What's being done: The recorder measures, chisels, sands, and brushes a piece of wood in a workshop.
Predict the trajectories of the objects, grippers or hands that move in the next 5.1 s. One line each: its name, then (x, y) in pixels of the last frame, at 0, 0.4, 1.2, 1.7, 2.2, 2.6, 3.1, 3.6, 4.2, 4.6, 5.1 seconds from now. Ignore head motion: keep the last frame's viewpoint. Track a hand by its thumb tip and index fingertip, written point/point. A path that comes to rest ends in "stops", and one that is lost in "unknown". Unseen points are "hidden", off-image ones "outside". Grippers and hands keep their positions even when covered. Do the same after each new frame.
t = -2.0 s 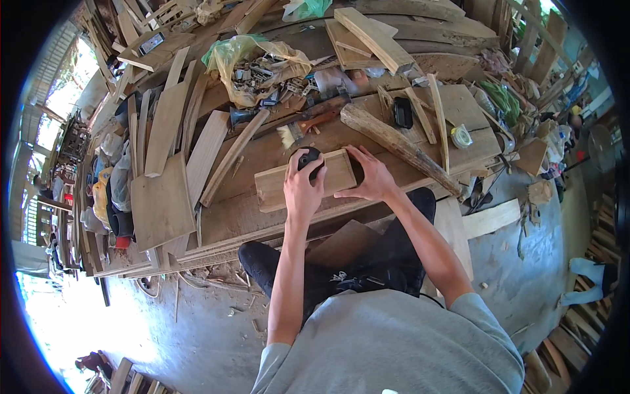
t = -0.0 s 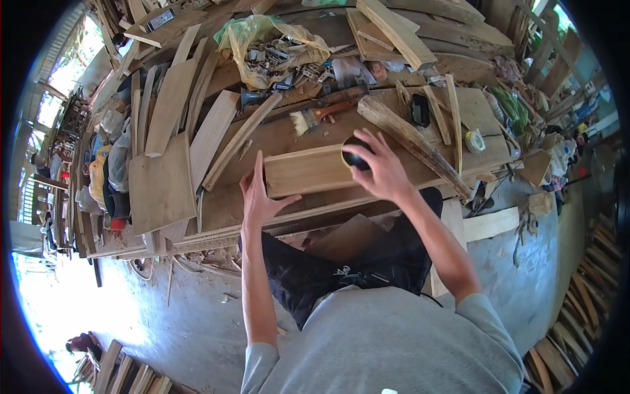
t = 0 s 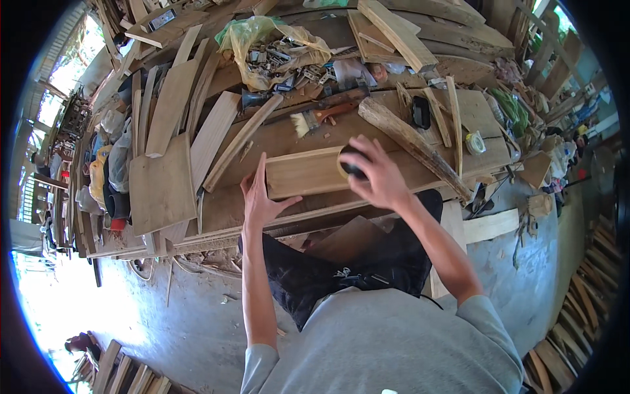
round black sanding pad: (354, 163) (350, 180) (289, 174) (287, 196) (363, 158) (337, 176) (295, 158) (292, 165) (346, 167) (352, 155) (304, 164)
right hand: (348, 186)/(343, 165) (347, 187)/(344, 169) (287, 188)/(284, 171) (289, 197)/(285, 180) (354, 179)/(353, 164) (339, 188)/(335, 172) (291, 183)/(287, 165) (290, 177)/(288, 160) (342, 184)/(338, 168) (345, 172)/(344, 156) (301, 181)/(299, 164)

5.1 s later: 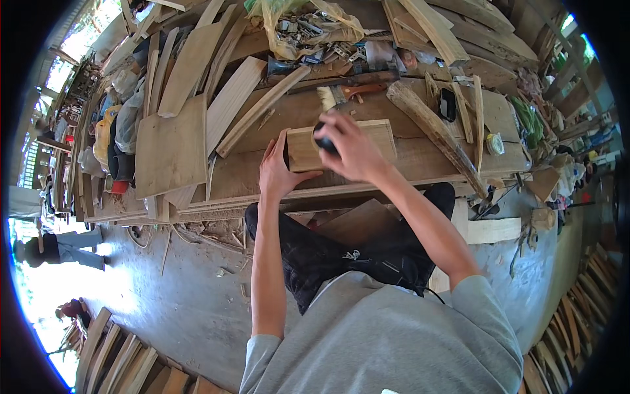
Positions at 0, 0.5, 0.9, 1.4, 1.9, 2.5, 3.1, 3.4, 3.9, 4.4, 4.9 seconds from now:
round black sanding pad: (328, 138) (296, 151) (321, 124) (346, 161) (381, 140) (355, 124) (312, 125) (358, 133) (362, 150) (389, 132) (319, 154)
right hand: (323, 155)/(322, 136) (296, 157)/(293, 139) (316, 141)/(320, 124) (354, 166)/(351, 150) (370, 158)/(370, 141) (341, 148)/(342, 130) (305, 144)/(306, 127) (343, 151)/(346, 134) (360, 165)/(359, 148) (371, 156)/(373, 138) (318, 161)/(316, 144)

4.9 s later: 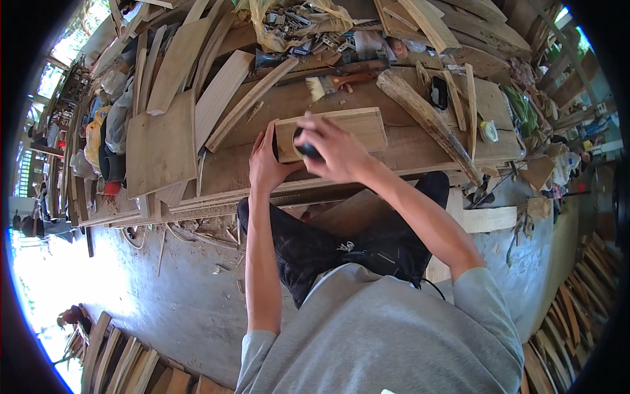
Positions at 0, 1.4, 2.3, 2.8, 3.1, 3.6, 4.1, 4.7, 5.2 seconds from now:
round black sanding pad: (308, 144) (342, 159) (405, 131) (397, 132) stops
paintbrush with orange-brown handle: (332, 84) (332, 84) (332, 84) (332, 84) (335, 83) (345, 79) (273, 120) (318, 115) (385, 128)
left hand: (306, 163)/(275, 120) (307, 164)/(276, 121) (308, 152)/(273, 110) (359, 88)/(360, 74) (350, 89)/(346, 75) (339, 73)/(337, 79) (272, 105)/(268, 109) (310, 95)/(306, 108) (373, 120)/(366, 128)
right hand: (308, 152)/(306, 135) (350, 164)/(343, 148) (393, 139)/(393, 128) (374, 158)/(391, 115) (371, 161)/(388, 109) (360, 159)/(377, 104) (360, 158)/(376, 106) (360, 157)/(379, 107) (370, 149)/(378, 106)

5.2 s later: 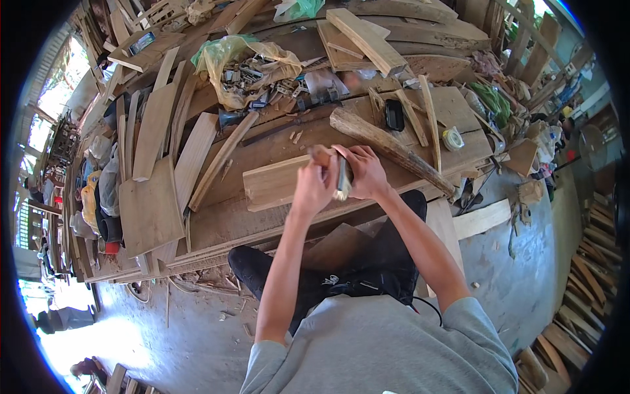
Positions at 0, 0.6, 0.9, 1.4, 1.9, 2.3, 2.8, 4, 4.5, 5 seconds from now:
paintbrush with orange-brown handle: (334, 169) (334, 159) (248, 179) (326, 162) (335, 155) (246, 176) (290, 180) (312, 158) (287, 175) (263, 194)
left hand: (330, 160)/(326, 168) (335, 145)/(329, 149) (249, 162)/(251, 170) (324, 144)/(318, 151) (334, 150)/(327, 146) (250, 155)/(247, 162) (287, 169)/(286, 177) (311, 168)/(317, 163) (293, 182)/(297, 178) (255, 188)/(258, 184)
right hand: (336, 186)/(336, 144) (329, 196)/(339, 144) stops

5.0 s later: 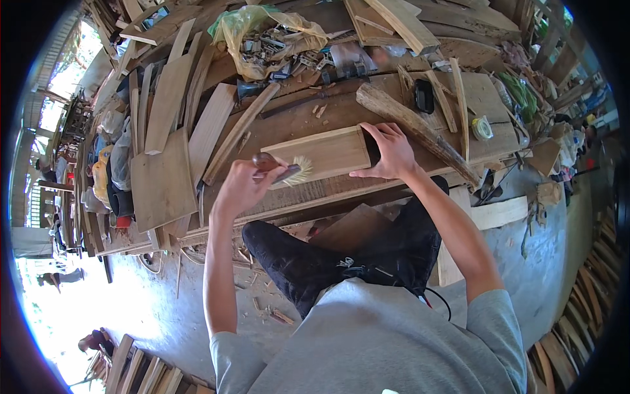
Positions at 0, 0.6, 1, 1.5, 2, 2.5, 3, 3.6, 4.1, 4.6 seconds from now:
paintbrush with orange-brown handle: (282, 170) (322, 155) (347, 131) (361, 151) (374, 114) (359, 122) (320, 161) (268, 165) (279, 141) (308, 148)
left hand: (274, 163)/(277, 158) (322, 149)/(322, 141) (355, 134)/(353, 131) (371, 150)/(358, 144) (311, 177)/(285, 130) (296, 184)/(264, 144) (297, 185)/(265, 145) (294, 187)/(267, 149) (293, 187)/(263, 147) (293, 186)/(261, 146)
right hand: (354, 174)/(364, 122) (353, 175)/(364, 123) (354, 174)/(363, 123) (355, 176)/(365, 120) (366, 121)/(368, 116) (353, 133)/(352, 129) (320, 158)/(324, 155) (267, 166)/(269, 161) (281, 163)/(285, 159) (309, 156)/(307, 147)

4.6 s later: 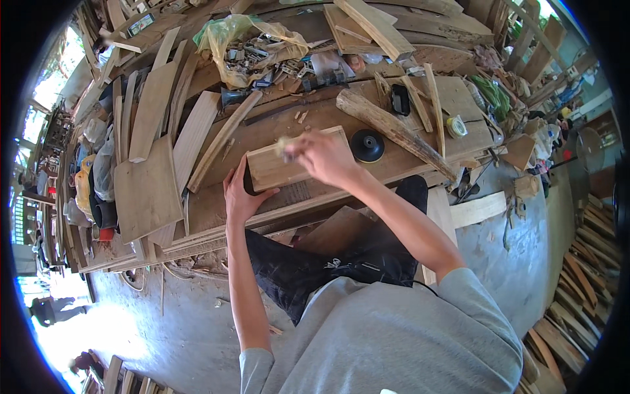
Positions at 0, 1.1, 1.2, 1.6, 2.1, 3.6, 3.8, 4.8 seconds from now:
paintbrush with orange-brown handle: (291, 152) (321, 169) (324, 145) (297, 135) (263, 184) (320, 129) (283, 179) (301, 125)
left hand: (277, 191)/(244, 152) (278, 191)/(246, 153) (278, 191)/(246, 153) (279, 191)/(247, 153) (278, 192)/(247, 154) (279, 189)/(247, 153) (279, 191)/(247, 154) (275, 165)/(249, 157)
right hand: (293, 159)/(290, 152) (327, 160)/(321, 154) (325, 147)/(320, 140) (295, 147)/(291, 142) (266, 178)/(265, 172) (318, 141)/(317, 137) (287, 174)/(286, 168) (336, 140)/(346, 130)

